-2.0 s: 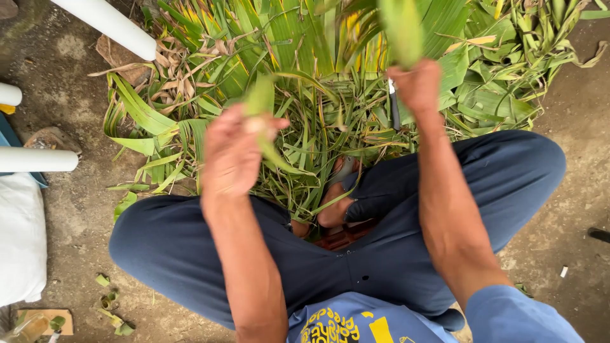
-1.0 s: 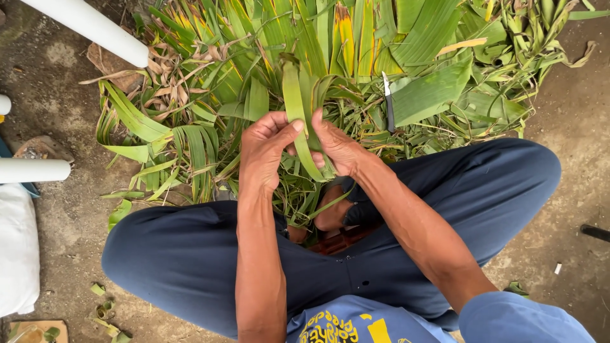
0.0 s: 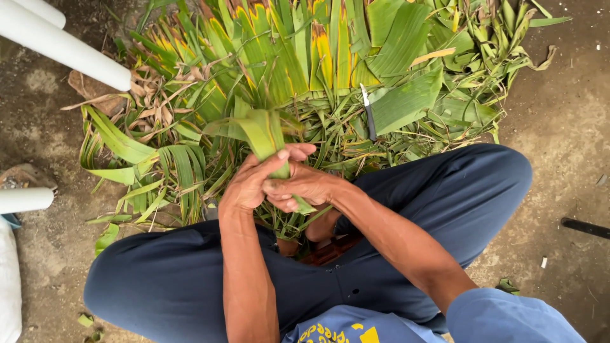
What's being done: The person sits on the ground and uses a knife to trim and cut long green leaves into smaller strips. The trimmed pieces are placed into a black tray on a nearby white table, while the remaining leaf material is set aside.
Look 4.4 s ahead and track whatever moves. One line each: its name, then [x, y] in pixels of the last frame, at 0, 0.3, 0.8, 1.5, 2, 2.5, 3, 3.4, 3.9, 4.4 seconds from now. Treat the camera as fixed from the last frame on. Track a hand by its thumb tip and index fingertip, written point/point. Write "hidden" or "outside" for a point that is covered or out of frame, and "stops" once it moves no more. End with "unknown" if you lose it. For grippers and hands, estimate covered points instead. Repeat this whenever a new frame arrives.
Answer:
small black-handled knife: [368, 113] [368, 113] [355, 133] [291, 144] [291, 116] [305, 122] [325, 150] [347, 180] [387, 235] [385, 152]
bundle of long green leaf strips: [269, 143] [222, 134] [156, 74] [235, 104] [206, 103] [231, 123] [225, 124] [209, 143] [210, 146] [211, 136]
left hand: [288, 153]/[301, 155] [206, 134]/[200, 128] [167, 67]/[189, 89] [192, 64]/[236, 78] [232, 116]/[226, 82] [208, 115]/[215, 107] [187, 121]/[197, 103] [189, 141]/[202, 115] [184, 138]/[205, 119] [247, 122]/[257, 99]
right hand: [268, 191]/[262, 192] [313, 195]/[286, 185] [347, 145]/[359, 142] [273, 143]/[275, 127] [273, 122]/[288, 146] [310, 131]/[298, 148] [333, 168]/[308, 172] [350, 185]/[314, 189] [385, 230]/[344, 201] [290, 169]/[334, 88]

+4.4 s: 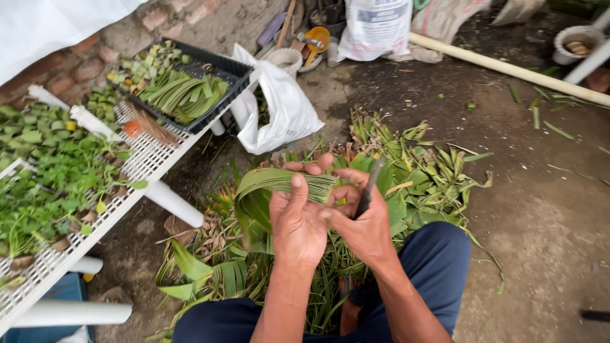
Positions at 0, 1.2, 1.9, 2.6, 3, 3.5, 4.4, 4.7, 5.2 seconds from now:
small black-handled knife: [368, 191] hidden hidden [388, 217] [362, 234] [411, 239] [410, 261] [440, 266] [430, 265]
bundle of long green leaf strips: [284, 184] [298, 189] [300, 191] [296, 192] [280, 200] [295, 189] [314, 192] [310, 183] [307, 198]
left hand: [300, 175]/[303, 168] [290, 187]/[292, 174] [299, 192]/[301, 179] [293, 192]/[292, 176] [291, 205]/[286, 185] [280, 186]/[289, 174] [304, 189]/[308, 175] [300, 181]/[304, 169] [298, 185]/[303, 173]
right hand: [320, 209]/[338, 169] [393, 212]/[358, 235] [389, 205]/[367, 228] [397, 212]/[374, 226] [362, 231]/[348, 243] [407, 251]/[386, 244] [398, 261]/[378, 255] [409, 261]/[388, 246] [390, 258]/[384, 249]

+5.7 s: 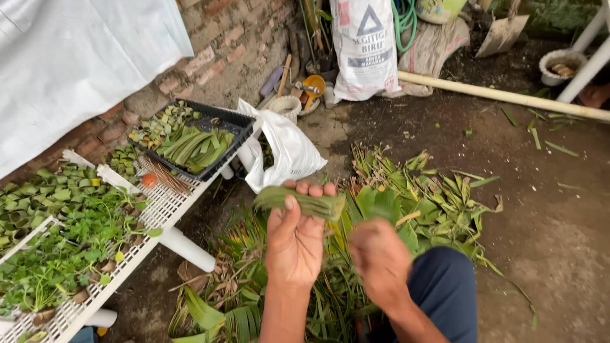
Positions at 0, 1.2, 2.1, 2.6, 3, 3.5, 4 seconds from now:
small black-handled knife: hidden [371, 244] [382, 236] [367, 249] [371, 253] [383, 257] [373, 249]
bundle of long green leaf strips: [298, 201] [279, 212] [301, 214] [285, 226] [279, 228] [222, 220] [241, 236]
left hand: [290, 200]/[293, 190] [293, 219]/[290, 204] [296, 215]/[296, 203] [280, 221]/[284, 214] [268, 223]/[275, 218] [236, 219]/[232, 207] [248, 231]/[251, 220]
right hand: [365, 240]/[351, 246] [378, 242]/[359, 250] [382, 244]/[364, 255] [370, 260]/[355, 269] [372, 259]/[367, 279] [383, 266]/[374, 284] [371, 258]/[360, 271]

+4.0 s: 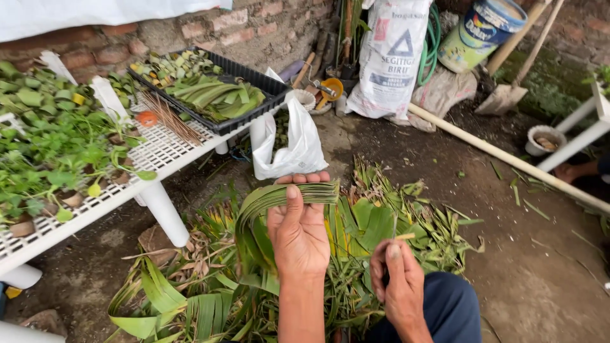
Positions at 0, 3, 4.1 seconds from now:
bundle of long green leaf strips: [281, 195] [304, 242] [324, 183]
left hand: [292, 191]/[293, 182] [298, 238]/[298, 227] [319, 178]/[322, 171]

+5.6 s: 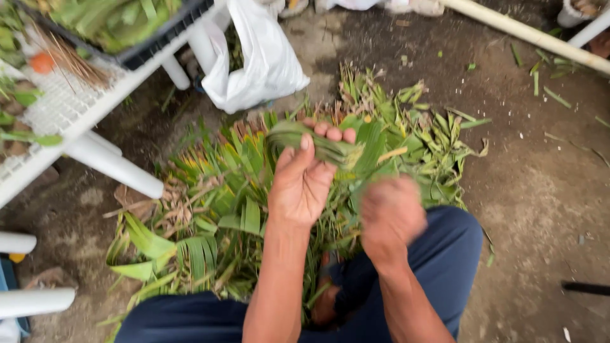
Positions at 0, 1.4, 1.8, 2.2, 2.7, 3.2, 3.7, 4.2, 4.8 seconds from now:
small black-handled knife: hidden [315, 222] [327, 205] [340, 187] [357, 164] [358, 221] [371, 184] [405, 196] [347, 195]
bundle of long green leaf strips: [310, 143] [266, 181] [281, 203] [284, 211] [324, 149] [290, 185] [293, 100] [335, 144] [324, 193]
left hand: [315, 144]/[319, 128] [289, 182]/[292, 185] [304, 235]/[302, 244] [296, 242]/[282, 235] [309, 189]/[312, 187] [289, 187]/[295, 188] [295, 103]/[309, 102] [330, 159]/[346, 164] [333, 225]/[321, 212]
right hand: [398, 195]/[372, 202] [299, 222]/[299, 231] [286, 210]/[294, 222] [290, 221]/[299, 226] [334, 164]/[352, 157] [352, 213]/[350, 221] [369, 186]/[356, 190] [403, 192]/[391, 207] [324, 198]/[336, 204]

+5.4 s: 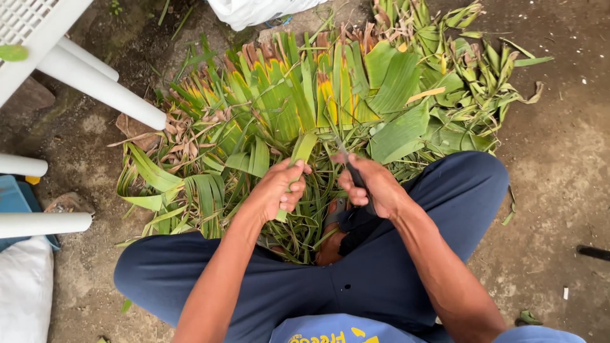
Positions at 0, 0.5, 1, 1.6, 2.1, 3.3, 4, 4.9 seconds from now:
small black-handled knife: [352, 169] [331, 152] [324, 56] [322, 50] [309, 55] [292, 50] [288, 56] [261, 71]
bundle of long green leaf strips: [301, 154] [308, 135] [296, 30] [289, 37] [278, 42] [267, 38] [278, 33] [271, 167]
left hand: [302, 163]/[312, 169] [305, 154]/[318, 158] [284, 72]/[299, 56] [278, 60]/[301, 51] [269, 65]/[287, 53] [241, 50]/[288, 66] [266, 79]/[287, 77] [281, 99]/[293, 105]
right hand: [351, 156]/[335, 158] [333, 147]/[313, 134] [328, 49]/[296, 23] [325, 46]/[299, 26] [308, 46]/[284, 33] [300, 49]/[273, 36] [309, 59]/[280, 43] [322, 90]/[291, 82]

